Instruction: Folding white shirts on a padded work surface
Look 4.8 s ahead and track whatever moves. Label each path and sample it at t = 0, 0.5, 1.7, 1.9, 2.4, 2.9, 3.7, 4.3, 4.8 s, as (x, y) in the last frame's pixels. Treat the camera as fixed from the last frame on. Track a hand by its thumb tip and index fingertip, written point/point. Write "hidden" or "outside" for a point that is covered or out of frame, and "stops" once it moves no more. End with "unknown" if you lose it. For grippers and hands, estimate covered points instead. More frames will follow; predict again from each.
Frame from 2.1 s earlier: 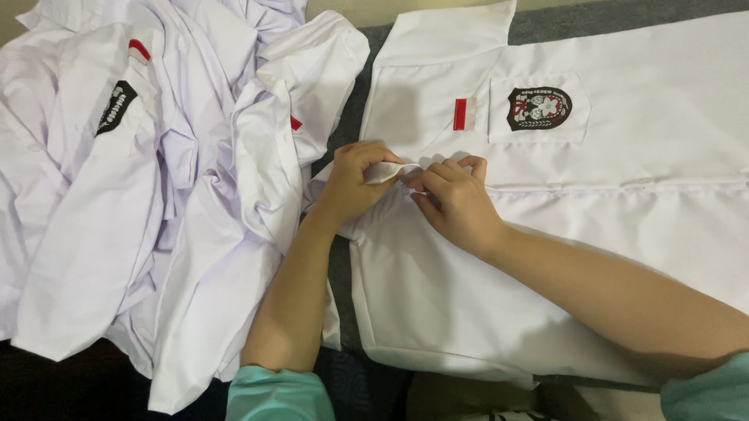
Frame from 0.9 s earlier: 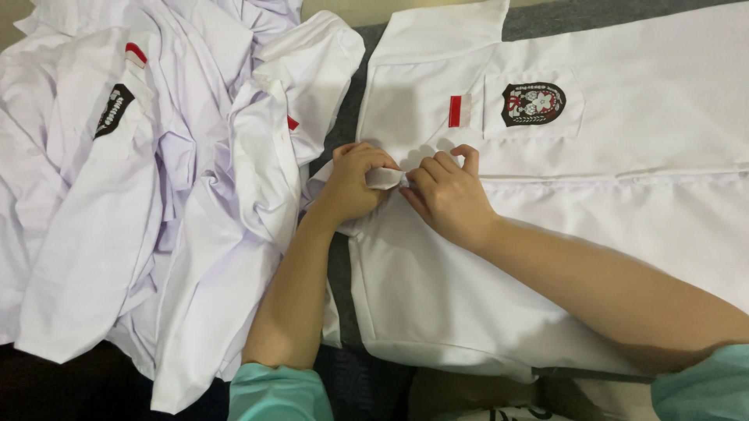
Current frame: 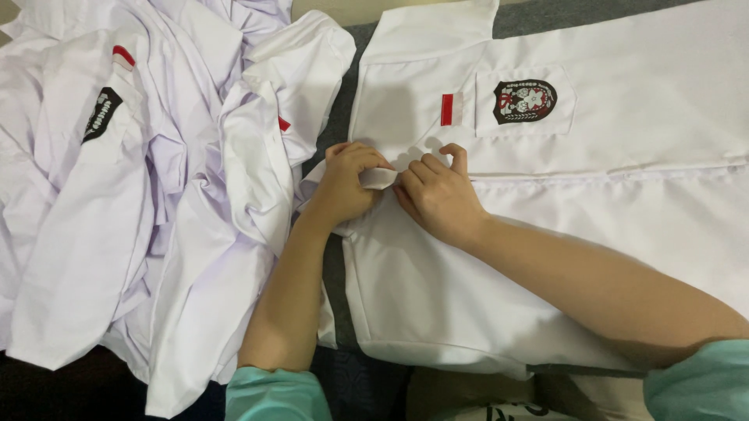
left hand: (383, 190)/(391, 175) (380, 179)/(387, 168) (382, 177)/(388, 167) (381, 179)/(389, 168) (392, 192)/(389, 169) (391, 186)/(386, 167) (390, 180)/(388, 167) (397, 174)/(391, 170) (393, 168)/(389, 164)
right hand: (400, 186)/(408, 184) (398, 184)/(406, 185) (395, 188)/(391, 183) (396, 186)/(392, 183) (397, 186)/(391, 178) (399, 185)/(401, 176) stops

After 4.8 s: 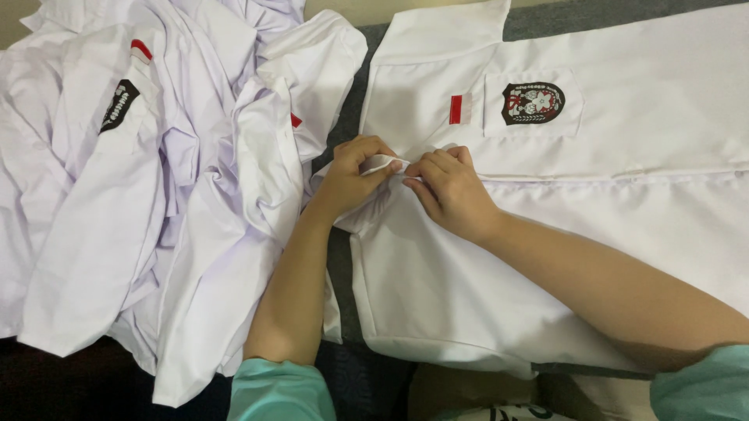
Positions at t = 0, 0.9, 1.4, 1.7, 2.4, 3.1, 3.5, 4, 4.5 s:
white short-sleeved shirt with pocket badge: (558, 182) (559, 183) (558, 183) (558, 184) (558, 183) (557, 182) (554, 184) (546, 183) (528, 181)
left hand: (401, 167)/(397, 163) (402, 171)/(396, 170) (403, 175)/(399, 166) (401, 177)/(399, 168) (398, 181)/(395, 172) stops

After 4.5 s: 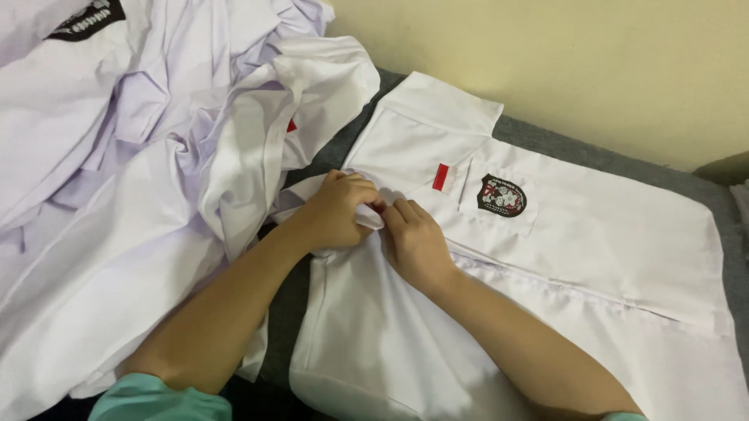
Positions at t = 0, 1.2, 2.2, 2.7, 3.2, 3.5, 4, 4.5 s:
left hand: (373, 230)/(378, 215) (360, 227)/(366, 215) (344, 190)/(311, 195) (337, 186)/(317, 182) (380, 205)/(372, 177) (399, 254)/(381, 177) (387, 245)/(391, 189) (381, 235)/(383, 225)
right hand: (390, 226)/(385, 222) (385, 223)/(387, 219) (379, 227)/(379, 215) (367, 238)/(369, 217) (429, 178)/(454, 154) (430, 176)/(454, 153) (453, 178)/(467, 154) (681, 281)/(716, 295)

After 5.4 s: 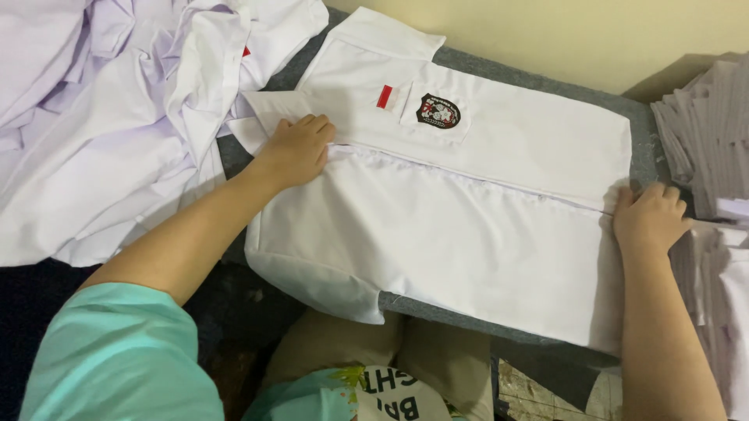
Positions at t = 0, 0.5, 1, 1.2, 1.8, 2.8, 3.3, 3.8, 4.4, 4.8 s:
left hand: (325, 149)/(326, 143) (377, 158)/(383, 154) (378, 150)/(383, 148) (379, 146)/(384, 146) (378, 147)/(382, 146) (378, 149)/(381, 148) (373, 160)/(379, 147) (372, 162)/(373, 155) (375, 152)/(374, 148) (374, 150)/(375, 151)
right hand: (626, 187)/(654, 194) (412, 191)/(412, 186) (377, 163)/(380, 155) (376, 161)/(376, 157) (375, 164)/(378, 161) (381, 151)/(390, 156) (382, 155)/(390, 157) (384, 155)/(386, 154) (383, 148)/(386, 152) (386, 158)/(389, 159)

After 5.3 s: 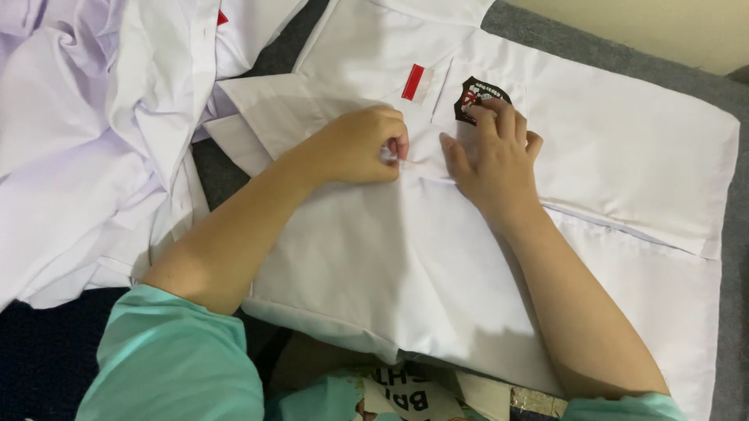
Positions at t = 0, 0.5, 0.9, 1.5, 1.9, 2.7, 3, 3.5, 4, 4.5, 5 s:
left hand: (394, 170)/(394, 159) (373, 104)/(331, 29) (381, 177)/(366, 59) (375, 167)/(346, 49) (340, 55)/(306, 42) (333, 46)/(303, 42) (441, 164)/(454, 135) (465, 179)/(469, 172) (466, 172)/(470, 166) (469, 175)/(468, 170) (471, 170)/(467, 171)
right hand: (448, 142)/(468, 120) (419, 174)/(436, 110) (500, 119)/(524, 78) (597, 104)/(607, 89) (711, 167)/outside (729, 155)/outside (556, 191)/(559, 198) (472, 192)/(480, 186) (470, 194)/(471, 191) (470, 195)/(476, 191) (478, 187)/(482, 191)

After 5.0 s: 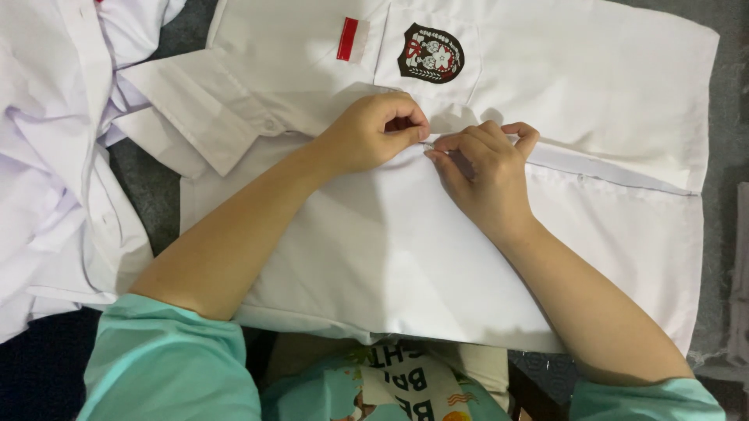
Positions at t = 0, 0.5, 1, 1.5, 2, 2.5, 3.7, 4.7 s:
left hand: (427, 134)/(423, 136) (425, 135)/(421, 136) (425, 132)/(424, 137) (425, 132)/(425, 135) (427, 141)/(429, 139) (423, 151)/(418, 141) (427, 142)/(433, 129) (428, 149)/(437, 111)
right hand: (435, 152)/(441, 155) (434, 151)/(440, 155) (432, 151)/(437, 155) (432, 149)/(438, 153) (431, 145)/(446, 134) (435, 147)/(446, 153) (518, 109)/(520, 112) (679, 160)/(692, 188)

